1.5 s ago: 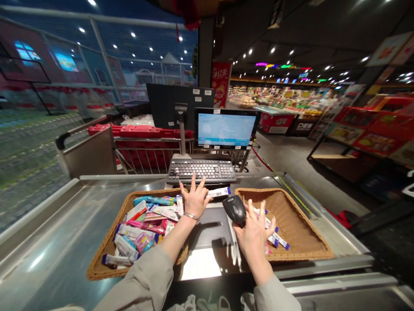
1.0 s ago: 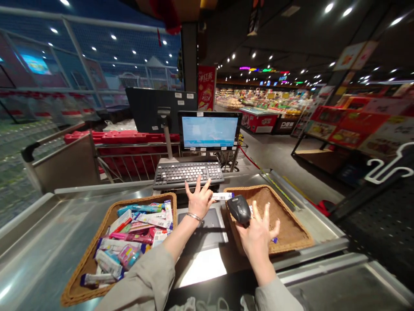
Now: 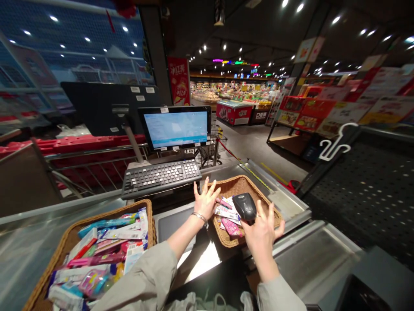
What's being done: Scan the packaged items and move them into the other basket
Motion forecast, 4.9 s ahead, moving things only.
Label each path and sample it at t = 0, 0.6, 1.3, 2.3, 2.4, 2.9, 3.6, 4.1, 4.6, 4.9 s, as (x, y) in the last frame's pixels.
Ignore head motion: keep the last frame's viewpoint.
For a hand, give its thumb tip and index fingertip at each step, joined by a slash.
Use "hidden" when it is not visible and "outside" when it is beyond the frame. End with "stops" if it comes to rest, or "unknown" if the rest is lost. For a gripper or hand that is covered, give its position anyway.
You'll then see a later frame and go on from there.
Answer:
black handheld barcode scanner: (245, 207) (215, 204) (190, 209) (157, 221) (156, 222) (155, 224) (151, 226) (152, 224) (160, 220) (164, 218)
slim white box with blue end: (124, 233) (124, 233) (124, 233) (124, 233) (124, 233) (120, 244) (112, 229) (123, 220) (137, 212) (144, 209)
left hand: (219, 202)/(222, 189) (182, 209)/(182, 196) (136, 230)/(135, 217) (128, 243)/(129, 235) (127, 243)/(127, 236) (125, 247)/(121, 238) (114, 232)/(110, 230) (125, 225)/(120, 227) (136, 219)/(132, 220) (143, 215)/(138, 215)
right hand: (244, 215)/(249, 209) (214, 211)/(220, 204) (191, 219)/(194, 214) (163, 230)/(163, 223) (162, 231)/(161, 224) (162, 232)/(161, 226) (158, 234)/(156, 226) (160, 232)/(158, 224) (166, 229)/(165, 221) (171, 226)/(170, 219)

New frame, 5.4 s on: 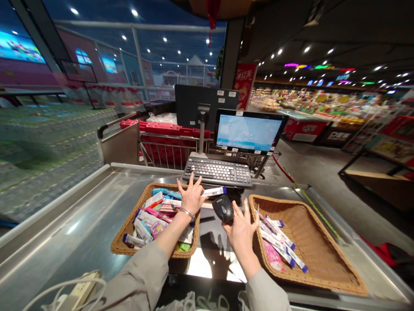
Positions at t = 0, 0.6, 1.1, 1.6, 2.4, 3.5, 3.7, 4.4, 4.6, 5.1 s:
black handheld barcode scanner: (223, 208) (230, 209) (245, 214) (268, 221) (309, 239) (261, 214) (248, 210) (224, 207) stops
slim white box with blue end: (213, 192) (216, 191) (230, 191) (246, 196) (269, 228) stops
left hand: (206, 195)/(205, 194) (210, 194)/(207, 194) (224, 195)/(221, 194) (241, 197)/(238, 197) (269, 210)/(279, 205) (223, 205)/(225, 190) (209, 204)/(210, 191) (174, 208)/(175, 197) (173, 206)/(174, 198) (176, 205)/(176, 201)
right hand: (228, 219)/(228, 216) (235, 222)/(234, 210) (249, 226)/(252, 212) (270, 231)/(276, 223) (308, 249)/(312, 248) (261, 221)/(264, 219) (249, 218)/(252, 216) (225, 216)/(228, 213) stops

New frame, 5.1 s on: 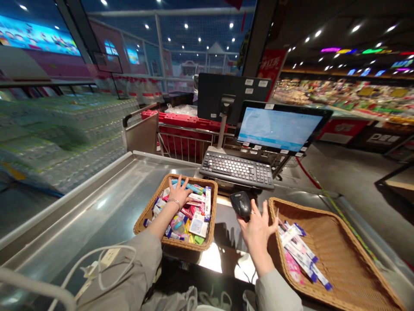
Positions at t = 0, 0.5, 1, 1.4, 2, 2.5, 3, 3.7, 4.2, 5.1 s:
black handheld barcode scanner: (241, 204) (240, 204) (236, 204) (231, 204) (228, 207) (227, 206) (226, 208) (239, 208) (259, 214) (322, 242)
slim white box with blue end: (196, 197) (197, 197) (200, 189) (206, 189) (210, 190) (210, 189) (211, 189) (223, 189) (242, 192) (286, 215)
left hand: (192, 198)/(192, 193) (193, 194)/(192, 194) (192, 189)/(193, 187) (198, 191)/(199, 187) (203, 193)/(203, 189) (203, 193)/(203, 188) (204, 192)/(204, 188) (215, 192)/(213, 188) (230, 191)/(230, 188) (272, 207)/(270, 204)
right hand: (243, 214)/(244, 213) (242, 213)/(244, 211) (238, 213)/(240, 212) (235, 214)/(236, 209) (232, 218)/(232, 213) (232, 218)/(231, 212) (231, 219)/(230, 210) (244, 220)/(247, 206) (263, 228)/(269, 213) (325, 257)/(335, 250)

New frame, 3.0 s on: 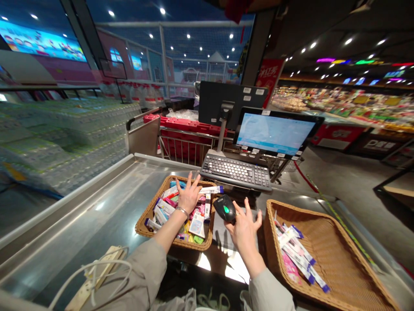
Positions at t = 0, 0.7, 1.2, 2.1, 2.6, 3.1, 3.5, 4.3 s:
black handheld barcode scanner: (225, 208) (237, 208) (257, 214) (317, 240) (352, 263) (342, 255) (302, 228) (263, 209)
slim white box with blue end: (211, 190) (222, 189) (241, 192) (282, 214) (305, 238) (305, 238) hidden hidden
left hand: (204, 193)/(204, 189) (214, 193)/(213, 189) (229, 192)/(229, 189) (269, 208)/(268, 204) (292, 227)/(294, 223) (294, 224)/(300, 212) (265, 211)/(267, 199) (210, 198)/(211, 188)
right hand: (230, 218)/(229, 210) (242, 219)/(245, 206) (261, 227)/(266, 213) (319, 255)/(329, 248) (355, 277)/(371, 274) (345, 267)/(356, 263) (303, 237)/(308, 232) (264, 217)/(267, 213)

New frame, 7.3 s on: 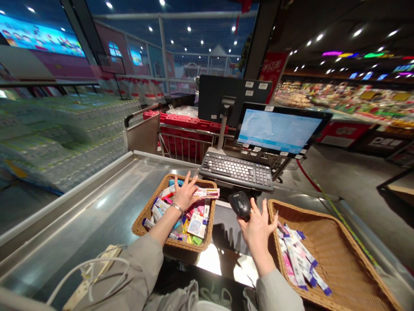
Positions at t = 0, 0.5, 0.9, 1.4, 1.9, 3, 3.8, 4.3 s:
black handheld barcode scanner: (240, 204) (237, 205) (234, 206) (229, 208) (229, 208) (264, 213) (311, 233) (336, 246)
slim red and white box: (207, 193) (212, 194) (215, 193) (217, 193) (218, 192) (237, 195) (270, 205) (291, 218)
left hand: (201, 197)/(200, 190) (206, 197)/(205, 191) (208, 197)/(209, 190) (210, 197)/(210, 190) (211, 196)/(210, 189) (228, 198)/(228, 190) (258, 205)/(259, 197) (277, 213)/(280, 206)
right hand: (243, 214)/(244, 211) (241, 215)/(241, 211) (238, 217)/(238, 208) (235, 219)/(234, 213) (235, 219)/(234, 215) (266, 225)/(271, 214) (309, 240)/(317, 238) (336, 256)/(345, 252)

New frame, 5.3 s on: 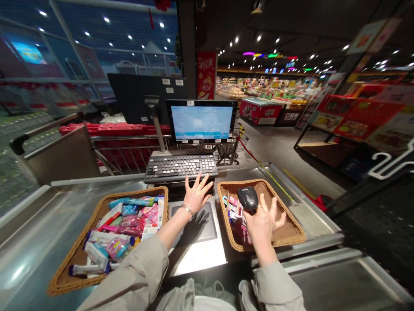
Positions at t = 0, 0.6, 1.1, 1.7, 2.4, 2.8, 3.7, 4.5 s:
black handheld barcode scanner: (248, 199) (218, 196) (204, 200) (193, 199) (191, 198) (191, 200) (182, 205) (176, 210)
slim teal package: hidden hidden (112, 210) (112, 210) (137, 214) (142, 217) (137, 211) (148, 205)
left hand: (211, 195)/(214, 183) (178, 200)/(180, 188) (147, 207)/(148, 196) (134, 208)/(137, 201) (134, 214)/(133, 211) (142, 216)/(142, 212) (140, 213)/(140, 210) (149, 207)/(148, 205)
right hand: (247, 205)/(251, 203) (218, 203)/(223, 201) (204, 207)/(208, 203) (194, 208)/(198, 203) (192, 206)/(196, 202) (193, 208)/(197, 203) (185, 213)/(187, 208) (181, 219)/(181, 210)

